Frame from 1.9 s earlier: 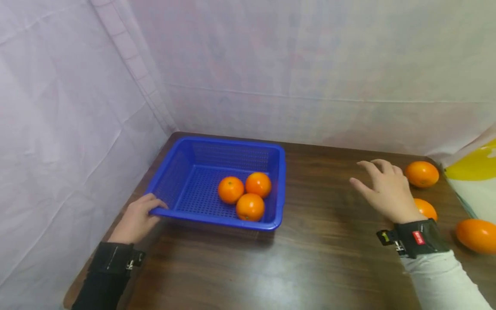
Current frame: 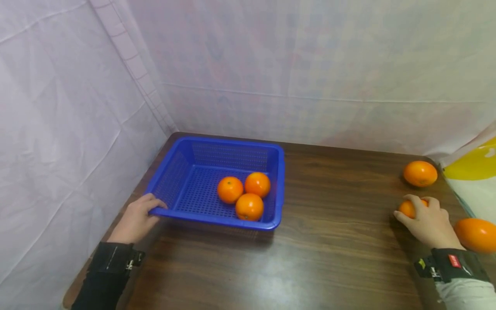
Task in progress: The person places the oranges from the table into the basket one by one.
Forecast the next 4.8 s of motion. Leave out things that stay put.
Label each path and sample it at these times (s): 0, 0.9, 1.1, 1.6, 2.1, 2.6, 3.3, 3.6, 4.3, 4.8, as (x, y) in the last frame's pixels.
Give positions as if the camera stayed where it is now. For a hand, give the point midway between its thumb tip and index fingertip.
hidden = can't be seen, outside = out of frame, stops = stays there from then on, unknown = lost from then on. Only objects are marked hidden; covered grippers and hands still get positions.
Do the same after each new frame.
orange: (414, 210) (412, 211) (410, 209) (398, 202) (384, 197) (366, 191) (348, 186) (337, 184) (310, 175) (289, 170)
right hand: (396, 204) (395, 203) (392, 201) (381, 195) (366, 191) (348, 186) (330, 182) (320, 180) (294, 174) (273, 170)

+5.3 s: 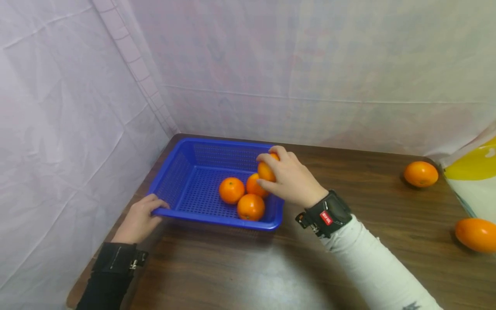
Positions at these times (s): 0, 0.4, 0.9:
orange: (270, 167) (252, 167) (236, 171)
right hand: (256, 170) (238, 170) (223, 175)

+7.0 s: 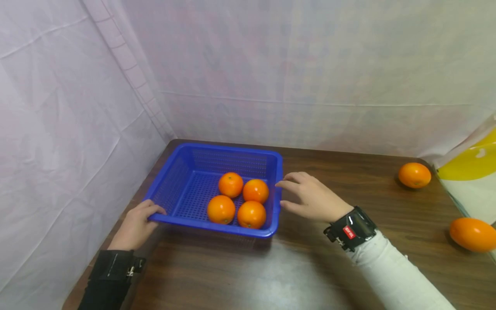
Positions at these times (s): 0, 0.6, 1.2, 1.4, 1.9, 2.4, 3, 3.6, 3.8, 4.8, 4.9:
right hand: (276, 194) (301, 196) (321, 198) (329, 200) (356, 203) (379, 206) (404, 206) (437, 210) (444, 211) (448, 219) (448, 219)

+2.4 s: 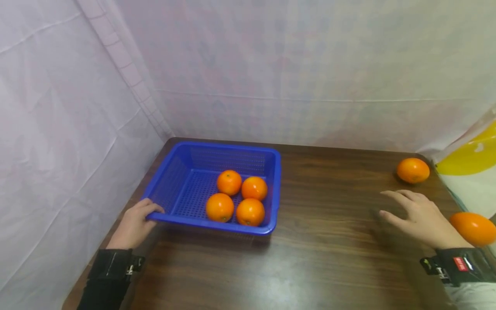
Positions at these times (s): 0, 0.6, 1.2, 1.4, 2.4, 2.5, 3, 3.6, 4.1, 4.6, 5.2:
orange: (473, 229) (473, 229) (473, 229) (473, 229) (468, 225) (468, 225) (467, 224) (468, 224) (467, 224) (459, 219) (440, 211)
right hand: (377, 202) (403, 202) (436, 205) (442, 206) (446, 214) (446, 215) (446, 216) (447, 217) (447, 217) (440, 212) (421, 206)

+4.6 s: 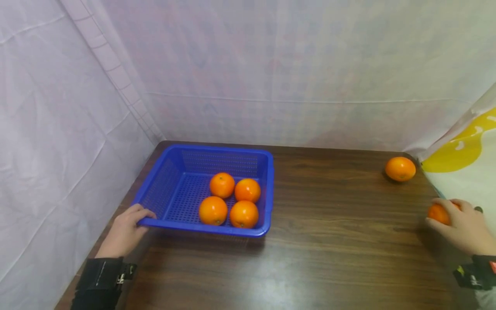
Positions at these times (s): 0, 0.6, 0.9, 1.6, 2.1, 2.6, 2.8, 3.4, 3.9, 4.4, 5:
orange: (444, 214) (426, 208) (417, 205) (389, 197) (367, 191) (344, 188) (334, 186) (314, 183) (303, 182) (286, 178) (268, 176)
right hand: (426, 208) (409, 203) (400, 201) (374, 196) (352, 191) (330, 188) (320, 186) (302, 184) (291, 185) (274, 181) (256, 180)

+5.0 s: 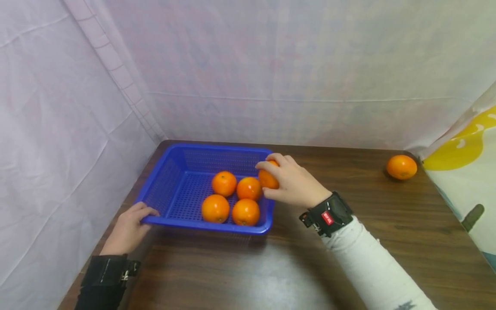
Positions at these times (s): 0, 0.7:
orange: (270, 175) (251, 176)
right hand: (258, 179) (240, 178)

